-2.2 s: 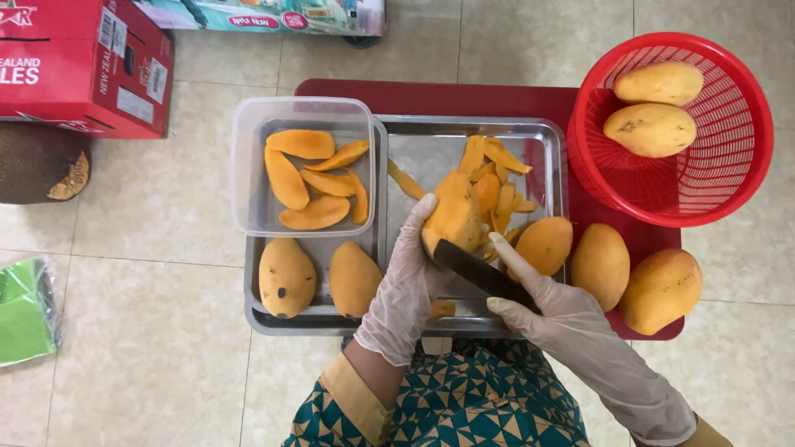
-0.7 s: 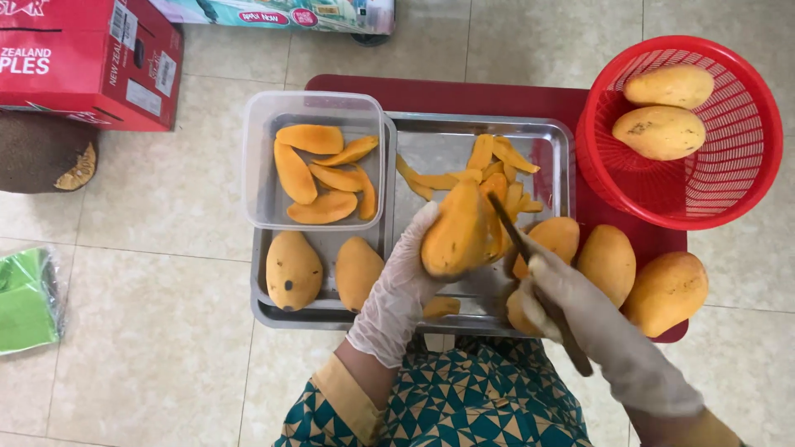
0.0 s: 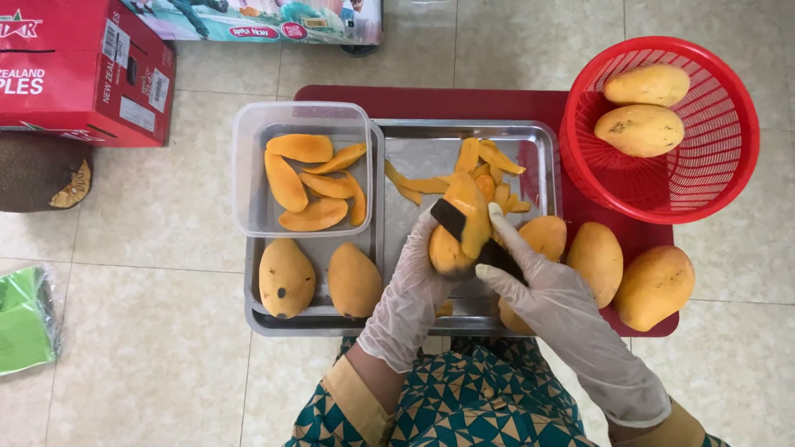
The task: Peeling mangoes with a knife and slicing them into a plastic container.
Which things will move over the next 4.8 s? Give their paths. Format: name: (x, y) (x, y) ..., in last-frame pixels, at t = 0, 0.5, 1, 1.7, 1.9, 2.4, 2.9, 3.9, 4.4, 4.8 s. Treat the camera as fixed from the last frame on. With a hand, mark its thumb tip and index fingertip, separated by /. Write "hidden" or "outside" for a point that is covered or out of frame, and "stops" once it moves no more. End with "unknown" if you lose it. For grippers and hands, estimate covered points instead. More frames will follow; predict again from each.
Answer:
dark-bladed knife: (492, 253) (503, 237) (520, 279) (483, 264) (487, 251) (504, 246) (489, 291) (491, 253) (500, 252) (515, 280)
mango with a dark end: (456, 233) (463, 262) (447, 255) (445, 240) (448, 247) (468, 290) (439, 238) (456, 258) (458, 286) (448, 266)
left hand: (440, 208)/(468, 201) (452, 227)/(474, 225) (435, 231)/(459, 226) (422, 217)/(433, 204) (431, 218)/(441, 206) (460, 258)/(478, 245) (420, 220)/(431, 208) (439, 228)/(446, 215) (453, 256)/(480, 258) (430, 238)/(465, 242)
right hand: (483, 267)/(495, 208) (493, 226)/(481, 199) (513, 263)/(491, 276) (474, 282)/(484, 226) (479, 265)/(481, 216) (501, 220)/(493, 260) (492, 314)/(490, 251) (486, 271)/(485, 227) (499, 238)/(474, 222) (506, 265)/(486, 264)

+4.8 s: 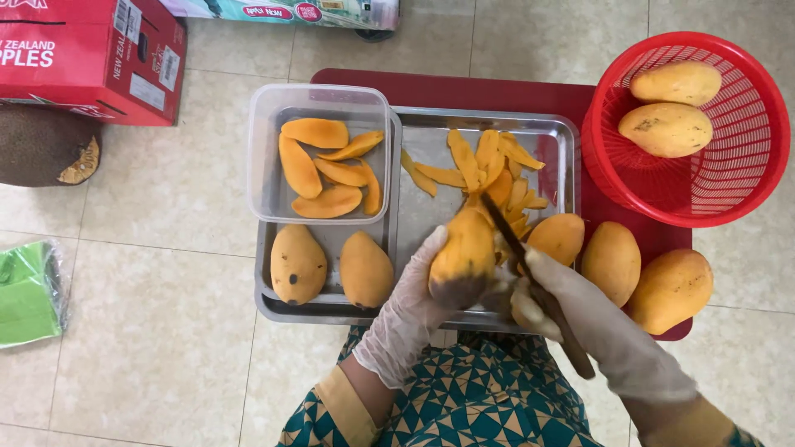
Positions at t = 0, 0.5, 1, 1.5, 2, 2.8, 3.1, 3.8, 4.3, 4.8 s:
dark-bladed knife: (532, 276) (496, 280) (507, 256) (518, 248) (537, 271) (508, 253) (539, 258) (532, 274) (551, 293) (493, 276)
mango with a dark end: (462, 258) (456, 237) (470, 256) (479, 263) (456, 245) (466, 251) (463, 267) (472, 281) (450, 245) (457, 245)
left hand: (445, 230)/(480, 235) (430, 215)/(468, 218) (457, 221)/(477, 211) (468, 238)/(476, 216) (443, 217)/(475, 216) (449, 222)/(482, 223) (447, 239)/(489, 246) (458, 251)/(493, 251) (428, 218)/(464, 221) (437, 218)/(478, 222)
right hand: (525, 261)/(502, 258) (495, 303)/(505, 242) (494, 273)/(500, 218) (507, 263)/(512, 211) (527, 253)/(521, 281) (498, 270)/(502, 212) (527, 244)/(498, 222) (519, 244)/(504, 214) (523, 276)/(518, 219) (494, 296)/(494, 232)

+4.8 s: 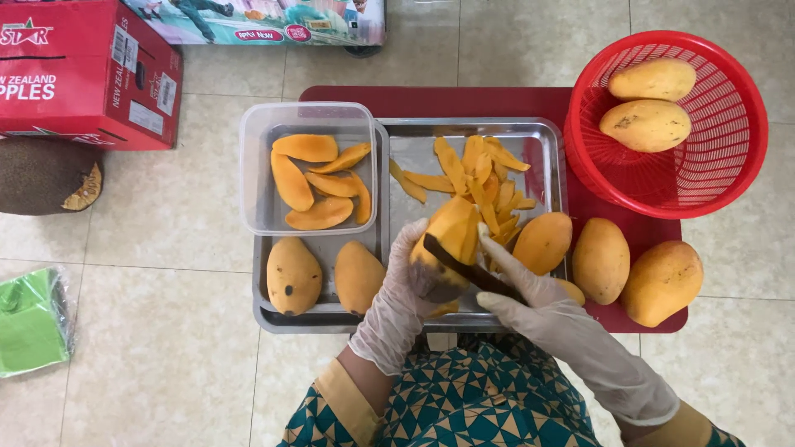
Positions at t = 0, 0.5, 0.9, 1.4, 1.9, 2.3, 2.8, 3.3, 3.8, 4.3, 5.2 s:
dark-bladed knife: (482, 277) (447, 242) (372, 205) (425, 230) (403, 276) (450, 221) (522, 194) (557, 205) (561, 215) (512, 219) (406, 235)
mango with a dark end: (445, 248) (398, 256) (344, 259) (321, 255) (310, 254) (298, 254) (435, 224) (416, 234) stops
thick mango slice: hidden (420, 218) (365, 191) (342, 187) (342, 187) (342, 187) (342, 187) (346, 189) (349, 191) (352, 192) (359, 211)
left hand: (425, 224)/(465, 225) (384, 213)/(399, 231) (328, 237)/(350, 236) (297, 236)/(342, 223) (271, 242)/(309, 214) (262, 236)/(306, 214) (437, 196)/(435, 173) (366, 172)/(354, 164) (370, 193)/(362, 178) (341, 183)/(349, 179) (347, 203)/(370, 158)
right hand: (483, 297)/(482, 234) (431, 260)/(433, 194) (356, 215)/(350, 181) (414, 222)/(395, 184) (396, 264)/(380, 233) (417, 203)/(404, 156) (509, 187)/(485, 164) (546, 201)/(521, 175) (550, 211)/(525, 186) (499, 214)/(477, 191) (396, 237)/(392, 175)

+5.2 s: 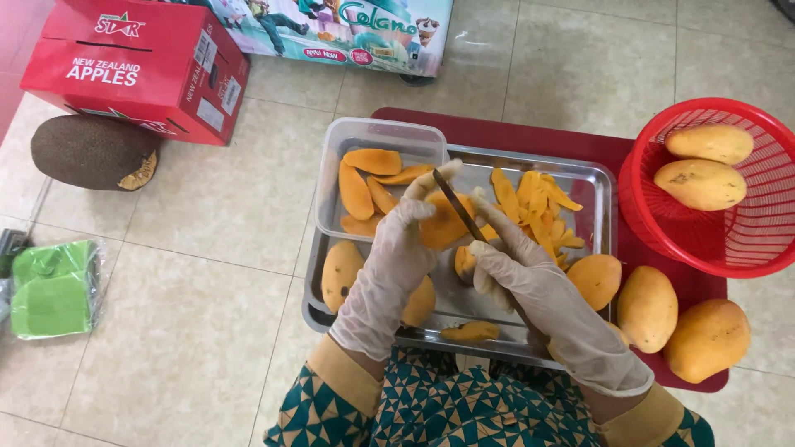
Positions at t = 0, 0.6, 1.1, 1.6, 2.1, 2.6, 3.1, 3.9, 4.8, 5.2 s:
dark-bladed knife: (484, 248) (475, 254) (476, 252) (481, 242) (542, 247) (538, 248) (566, 259) (588, 274) (573, 307) (526, 282)
mango with a dark end: (468, 262) (468, 262) (468, 262) (468, 262) (468, 262) (468, 262) (468, 262) (490, 237) (497, 248) (490, 243)
thick mango slice: (446, 220) (465, 222) (469, 221) (476, 236) (509, 233) (492, 230) (344, 196) stops
left hand: (432, 212)/(455, 175) (468, 253)/(473, 179) (468, 254)/(472, 183) (469, 267)/(474, 194) (471, 248)/(471, 197) (493, 236)/(485, 203) (456, 233)/(451, 179) (498, 248)/(486, 208) (492, 214)/(497, 211) (488, 215)/(491, 205)
right hand: (478, 248)/(475, 193) (470, 272)/(474, 200) (471, 271)/(479, 204) (474, 264)/(478, 216) (533, 219)/(513, 240) (545, 215)/(510, 252) (569, 237)/(554, 210) (584, 266)/(578, 230) (550, 291)/(536, 247) (525, 291)/(530, 236)

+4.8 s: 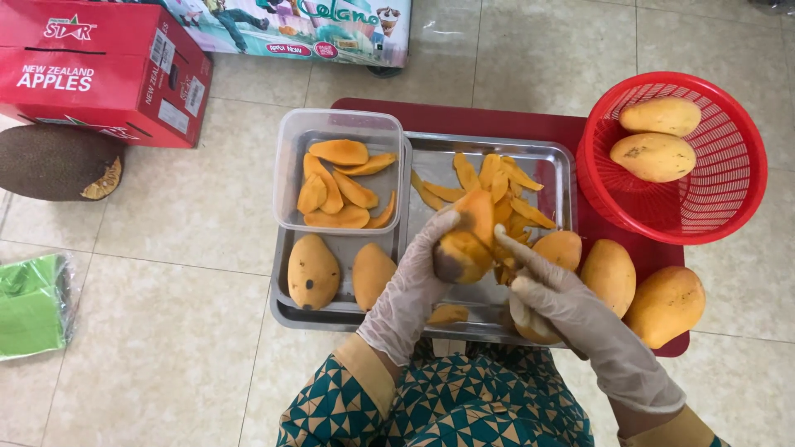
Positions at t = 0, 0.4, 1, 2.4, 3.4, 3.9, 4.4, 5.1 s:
dark-bladed knife: (542, 292) (494, 270) (426, 212) (437, 279) (406, 229) (394, 173) (411, 279) (394, 242)
mango with a dark end: (465, 238) (458, 233) (393, 239) (379, 232) (379, 247) (362, 246) (355, 233) (370, 240)
left hand: (458, 205)/(465, 201) (454, 205)/(459, 196) (392, 210)/(397, 191) (358, 204)/(389, 204) (370, 207)/(393, 212) (354, 216)/(379, 216) (336, 210)/(350, 194) (343, 212)/(363, 192)
right hand: (518, 277)/(504, 234) (493, 279)/(496, 224) (412, 230)/(406, 187) (434, 297)/(423, 239) (395, 244)/(386, 193) (381, 186)/(376, 147) (416, 295)/(396, 247) (394, 267)/(381, 211)

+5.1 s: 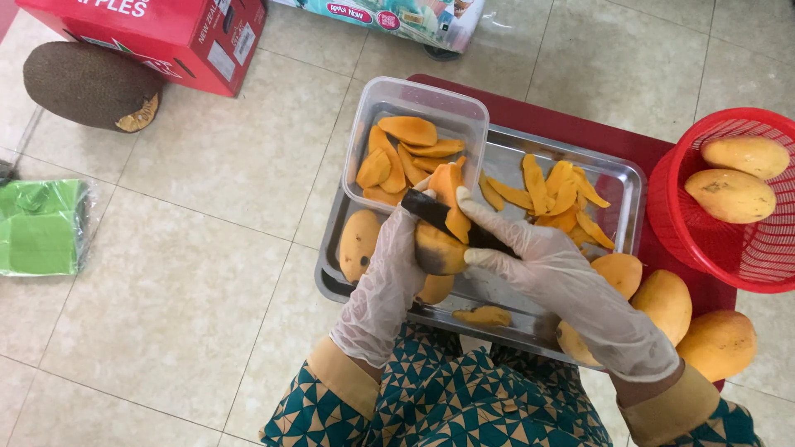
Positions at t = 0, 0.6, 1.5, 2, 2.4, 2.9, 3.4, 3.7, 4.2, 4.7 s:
dark-bladed knife: (475, 233) (494, 193) (480, 259) (486, 260) (499, 247) (504, 249) (480, 190) (490, 192) (487, 266) (487, 255)
mango with a dark end: (442, 226) (431, 224) (418, 211) (437, 222) (460, 223) (458, 226) (442, 232) (422, 228) (414, 222) (435, 229)
left hand: (424, 193)/(440, 175) (407, 191)/(436, 188) (392, 190)/(443, 167) (409, 194)/(450, 147) (434, 184)/(459, 173) (441, 210)/(458, 175) (425, 214)/(444, 187) (413, 209)/(435, 194) (390, 204)/(423, 183) (416, 209)/(439, 200)
right hand: (471, 259)/(464, 199) (468, 176)/(459, 138) (470, 279)/(454, 211) (492, 279)/(468, 213) (492, 273)/(489, 191) (501, 273)/(496, 200) (480, 213)/(461, 162) (463, 163)/(450, 151) (498, 290)/(472, 224) (481, 276)/(473, 212)

